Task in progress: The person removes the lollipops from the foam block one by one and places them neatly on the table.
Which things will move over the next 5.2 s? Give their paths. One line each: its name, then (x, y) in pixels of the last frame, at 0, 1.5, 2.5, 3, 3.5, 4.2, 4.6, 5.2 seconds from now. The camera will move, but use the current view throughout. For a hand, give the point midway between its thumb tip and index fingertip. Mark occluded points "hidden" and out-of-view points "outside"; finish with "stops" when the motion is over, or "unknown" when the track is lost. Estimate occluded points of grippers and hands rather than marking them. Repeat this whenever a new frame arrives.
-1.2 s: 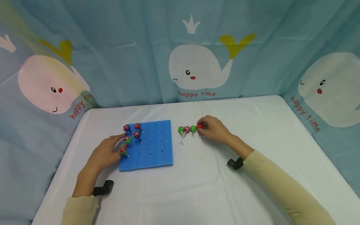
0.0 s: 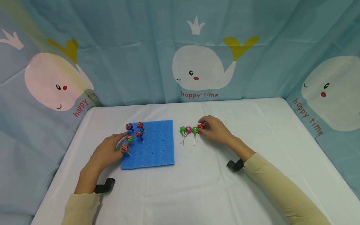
right hand: (195, 127) (176, 128) (147, 135) (138, 135) (132, 136) stops

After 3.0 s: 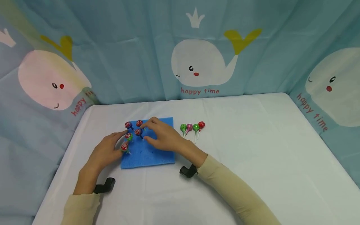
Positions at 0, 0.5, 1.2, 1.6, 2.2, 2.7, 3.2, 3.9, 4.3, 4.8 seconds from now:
purple lollipop: (138, 133) (138, 132) (138, 133) (138, 133) (137, 133) (135, 132) (142, 131) (157, 130) (169, 126) (180, 125)
right hand: (137, 134) (131, 135) (131, 136) (131, 137) (131, 137) (129, 135) (133, 133) (151, 133) (163, 128) (175, 127)

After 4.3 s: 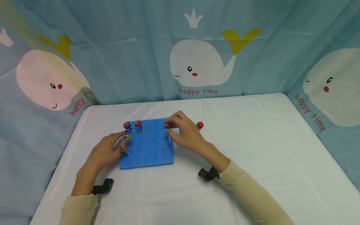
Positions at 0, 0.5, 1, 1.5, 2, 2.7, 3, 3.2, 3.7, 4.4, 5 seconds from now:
purple lollipop: (168, 126) (179, 125) (194, 121) (201, 123) (206, 122) (206, 124) stops
right hand: (161, 128) (174, 127) (188, 123) (196, 124) (201, 123) (201, 125) (202, 125) (202, 125) (202, 126) (201, 124) (196, 125)

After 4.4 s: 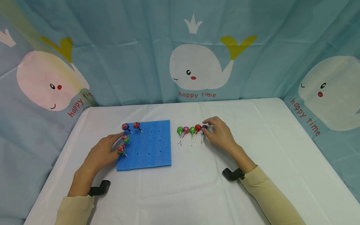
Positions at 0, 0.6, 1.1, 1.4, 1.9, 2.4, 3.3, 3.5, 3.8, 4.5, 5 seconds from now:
right hand: (200, 127) (194, 127) (179, 131) (166, 133) (149, 136) (137, 140) (118, 150) (115, 153) stops

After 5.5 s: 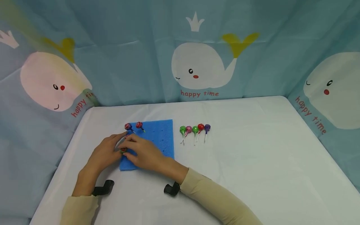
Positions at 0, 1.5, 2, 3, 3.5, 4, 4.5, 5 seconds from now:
green lollipop: (123, 150) (138, 132) (158, 131) (191, 126) (200, 123) (205, 123) (213, 123) (214, 124)
right hand: (116, 153) (131, 135) (153, 132) (186, 128) (195, 125) (201, 125) (208, 124) (209, 123)

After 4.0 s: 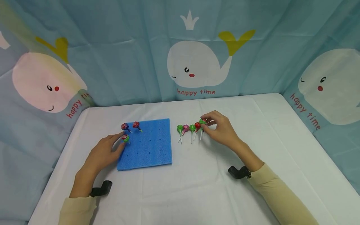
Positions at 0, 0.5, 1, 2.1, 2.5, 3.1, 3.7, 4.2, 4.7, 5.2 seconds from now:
green lollipop: (202, 122) (209, 122) (211, 122) (211, 126) stops
right hand: (198, 123) (205, 122) (206, 122) (206, 124) (202, 123) (189, 122) (175, 125) (160, 129) (149, 131) (138, 135)

